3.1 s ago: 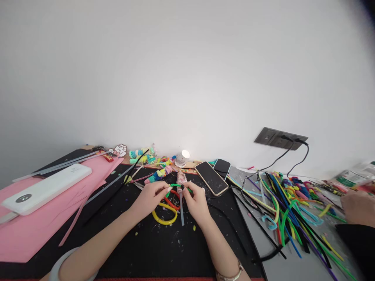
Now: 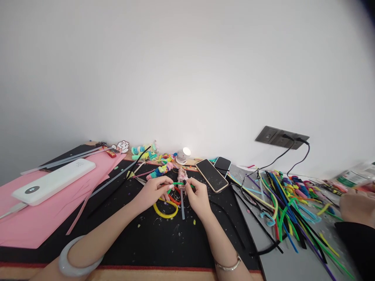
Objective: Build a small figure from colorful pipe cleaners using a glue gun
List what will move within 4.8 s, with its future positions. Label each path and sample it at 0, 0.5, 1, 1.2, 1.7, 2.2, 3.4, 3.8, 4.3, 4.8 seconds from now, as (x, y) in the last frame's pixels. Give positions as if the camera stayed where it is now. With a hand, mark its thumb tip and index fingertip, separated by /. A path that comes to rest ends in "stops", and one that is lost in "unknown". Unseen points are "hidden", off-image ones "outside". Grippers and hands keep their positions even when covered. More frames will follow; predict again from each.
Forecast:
left hand: (174, 185)/(174, 187) (174, 186)/(174, 188) (174, 187)/(172, 188) (174, 188)/(172, 188) (174, 187)/(172, 188) (174, 187)/(173, 187) (171, 179)/(170, 180) (170, 179)/(167, 177) (172, 178)/(170, 177) (171, 184)/(171, 184)
right hand: (186, 182)/(184, 191) (185, 182)/(183, 191) (185, 183)/(183, 191) (185, 183)/(183, 190) (185, 183)/(183, 191) (185, 183)/(184, 191) (181, 187)/(172, 187) (175, 189)/(167, 188) (181, 186)/(173, 185) (181, 187)/(171, 185)

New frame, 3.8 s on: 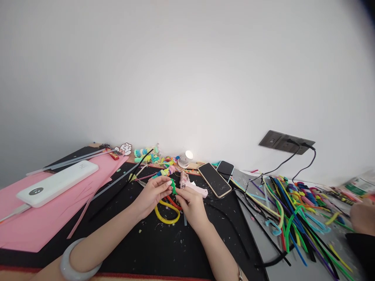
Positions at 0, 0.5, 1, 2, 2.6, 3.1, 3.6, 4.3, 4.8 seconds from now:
short green pipe cleaner: (173, 187) (176, 185) (176, 188) (177, 190) (177, 187) (180, 189) (185, 188) (183, 190) (174, 173)
left hand: (173, 183)/(169, 182) (174, 182)/(173, 181) (173, 188)/(173, 188) (171, 187)/(171, 192) (173, 187)/(175, 183) (175, 188)/(174, 187) (175, 190)/(177, 190) (175, 190)/(177, 194) (168, 178)/(168, 180)
right hand: (178, 194)/(169, 192) (183, 190)/(175, 189) (183, 192)/(173, 189) (182, 192)/(178, 196) (184, 190)/(179, 192) (186, 187)/(187, 193) (191, 183)/(191, 188) (188, 183)/(188, 189) (196, 192)/(193, 177)

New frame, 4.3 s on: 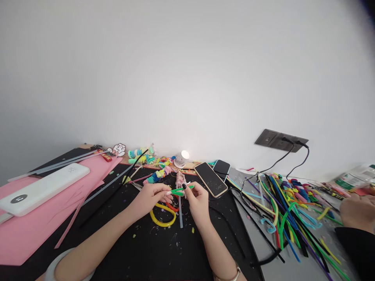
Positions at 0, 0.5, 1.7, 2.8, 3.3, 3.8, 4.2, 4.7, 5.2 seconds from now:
short green pipe cleaner: (179, 191) (169, 174) (167, 172) stops
left hand: (171, 191)/(172, 196) (163, 180)/(164, 181) (155, 178)/(159, 180) stops
right hand: (184, 185)/(184, 191) (192, 193)/(189, 178) (181, 191)/(178, 187) (185, 187)/(182, 186) (181, 190)/(179, 191) (182, 190)/(179, 188) (184, 188)/(180, 187) stops

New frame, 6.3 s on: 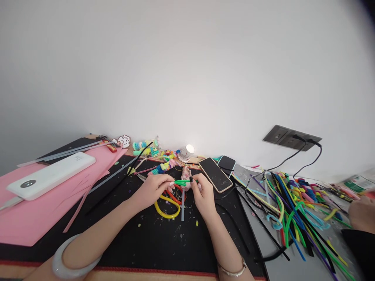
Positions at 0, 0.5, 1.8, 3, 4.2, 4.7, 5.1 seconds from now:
right hand: (193, 179)/(190, 186) (192, 181)/(186, 186) (187, 183)/(180, 183) (184, 185)/(181, 183) stops

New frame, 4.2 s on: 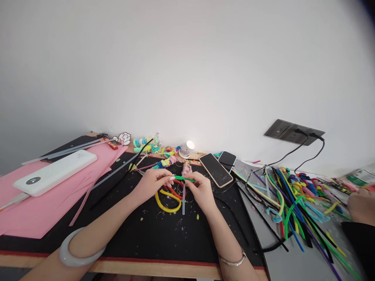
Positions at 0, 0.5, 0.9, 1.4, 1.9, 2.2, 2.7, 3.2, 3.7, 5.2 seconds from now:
left hand: (173, 177)/(174, 181) (173, 178)/(174, 183) (174, 179)/(176, 181) (173, 178)/(174, 182) (173, 178)/(174, 182) (174, 180)/(175, 181) (171, 178)/(175, 181) (175, 177)/(175, 173) (176, 181)/(176, 176) (175, 181)/(177, 181)

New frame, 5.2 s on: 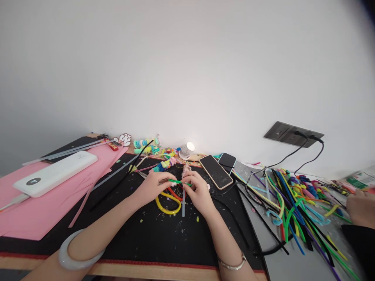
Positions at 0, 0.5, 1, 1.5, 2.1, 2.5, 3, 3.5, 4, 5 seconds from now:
short green pipe cleaner: (178, 182) (179, 180) (178, 182) (174, 182) (165, 160) (161, 153) (152, 150) (146, 147) (158, 154) (166, 161)
pink glue gun: (187, 172) (187, 172) (187, 172) (187, 172) (189, 178) (191, 177) (196, 174) stops
red and yellow handled scissors: (169, 197) (169, 197) (169, 197) (169, 197) (169, 197) (169, 197) (165, 192) (167, 191) (173, 191) (186, 191)
left hand: (176, 183)/(177, 182) (174, 181)/(175, 182) (174, 181)/(176, 183) (174, 182)/(176, 185) (163, 163)/(163, 164) (161, 160)/(159, 161) (153, 156)/(152, 157) (150, 155)/(148, 154) (159, 161)/(155, 160) (162, 167)/(157, 168)
right hand: (184, 184)/(180, 184) (186, 182)/(182, 184) (184, 184)/(180, 185) (184, 183)/(180, 185) (197, 186)/(194, 172) (200, 188)/(195, 175) (174, 198)/(171, 184) (181, 201)/(175, 193) unknown

